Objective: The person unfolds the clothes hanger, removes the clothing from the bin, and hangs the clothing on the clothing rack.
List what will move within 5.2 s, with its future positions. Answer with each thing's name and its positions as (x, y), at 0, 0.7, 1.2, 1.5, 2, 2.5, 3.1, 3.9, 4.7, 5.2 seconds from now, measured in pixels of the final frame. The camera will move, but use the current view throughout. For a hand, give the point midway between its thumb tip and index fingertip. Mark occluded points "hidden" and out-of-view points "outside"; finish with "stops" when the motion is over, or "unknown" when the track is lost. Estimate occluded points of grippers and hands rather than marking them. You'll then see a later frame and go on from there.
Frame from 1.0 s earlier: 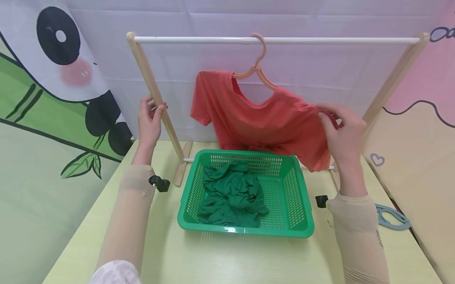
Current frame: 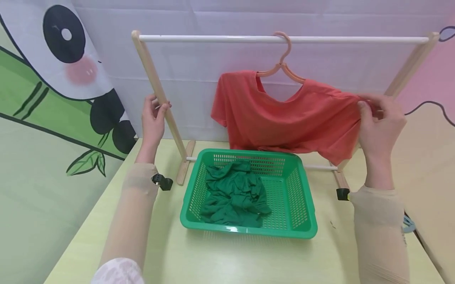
red T-shirt on an orange hanger: (285, 120) (313, 123) (311, 125) (311, 125) (312, 125) (312, 127) stops
blue folding clothes hanger: (408, 225) (408, 225) (408, 225) (408, 225) (408, 225) (408, 225) (408, 225) (408, 225) (408, 225) (398, 211)
right hand: (356, 96) (393, 101) (390, 104) (391, 105) (393, 104) (389, 111) (396, 118) (396, 159) (378, 197) (376, 208)

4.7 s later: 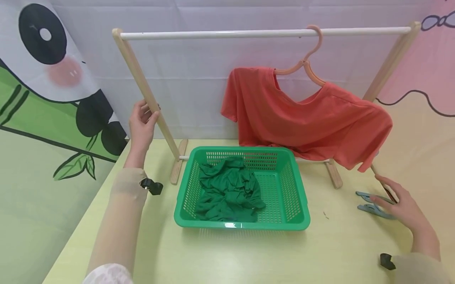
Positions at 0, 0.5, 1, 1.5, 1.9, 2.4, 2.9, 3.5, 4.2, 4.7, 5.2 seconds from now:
blue folding clothes hanger: (376, 205) (378, 203) (365, 207) (342, 205) (330, 203) (329, 203) (329, 200) (330, 190) (307, 174) (286, 170) (279, 168)
right hand: (368, 187) (366, 198) (354, 207) (331, 204) (320, 204) (321, 204) (322, 202) (323, 192) (300, 178) (280, 169) (273, 167)

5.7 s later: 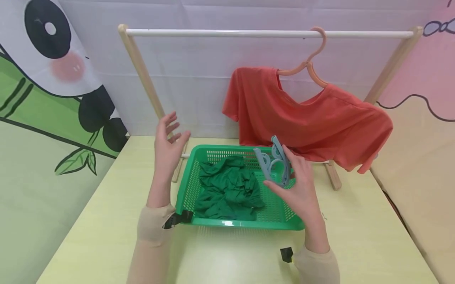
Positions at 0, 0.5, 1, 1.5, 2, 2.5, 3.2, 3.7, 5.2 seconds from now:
blue folding clothes hanger: (274, 164) (268, 161) (266, 156) (262, 157) (257, 160) (256, 163) (254, 165) (256, 158) (263, 138)
left hand: (176, 121) (230, 138) (243, 141) (243, 140) (243, 144) (243, 146) (213, 138) (202, 140) (212, 144)
right hand: (267, 165) (262, 161) (260, 157) (263, 154) (259, 145) (259, 148) (287, 146) (301, 145) (299, 147)

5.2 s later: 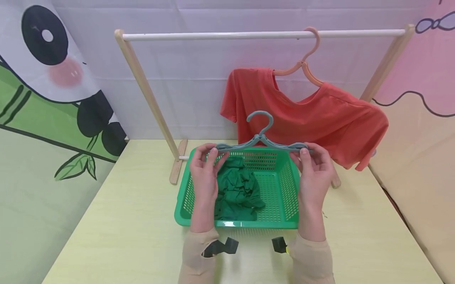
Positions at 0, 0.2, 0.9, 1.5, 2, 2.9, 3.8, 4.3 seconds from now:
blue folding clothes hanger: (260, 138) (262, 141) (248, 154) (248, 161) (246, 158) (244, 160) (232, 155) (240, 159)
left hand: (210, 146) (217, 151) (232, 163) (230, 170) (228, 168) (225, 169) (217, 166) (222, 169)
right hand: (296, 146) (298, 147) (282, 153) (269, 165) (282, 155) (297, 148) (293, 159) (282, 165)

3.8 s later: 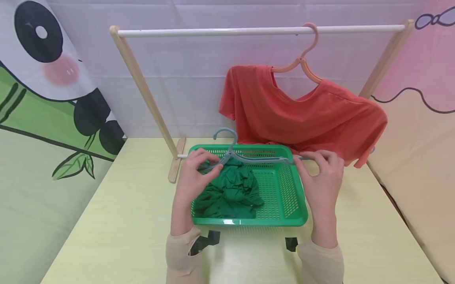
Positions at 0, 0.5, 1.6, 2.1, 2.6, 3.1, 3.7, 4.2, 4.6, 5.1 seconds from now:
blue folding clothes hanger: (230, 153) (238, 157) (245, 153) (248, 146) (249, 146) (254, 146) (260, 140) (253, 145) stops
left hand: (215, 164) (220, 168) (215, 162) (197, 145) (191, 140) (182, 142) (178, 143) (201, 154) (210, 159) (212, 159)
right hand: (291, 156) (281, 163) (280, 165) (283, 162) (284, 162) (287, 161) (292, 159) (286, 162) stops

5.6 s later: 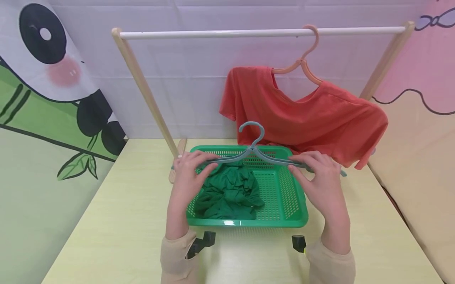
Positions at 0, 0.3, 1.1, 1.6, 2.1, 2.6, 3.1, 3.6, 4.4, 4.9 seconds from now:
blue folding clothes hanger: (253, 148) (259, 149) (261, 148) (261, 148) (262, 147) (264, 144) (277, 138) (283, 133) (281, 133) (287, 131)
green shirt: (229, 190) (229, 190) (229, 190) (229, 190) (229, 190) (229, 190) (229, 190) (229, 190) (222, 191) (220, 187)
left hand: (213, 161) (218, 160) (221, 160) (221, 160) (223, 159) (225, 156) (242, 176) (235, 198) (236, 183) (223, 163)
right hand: (282, 163) (265, 159) (253, 152) (253, 152) (254, 150) (256, 146) (269, 140) (273, 137) (272, 137) (277, 135)

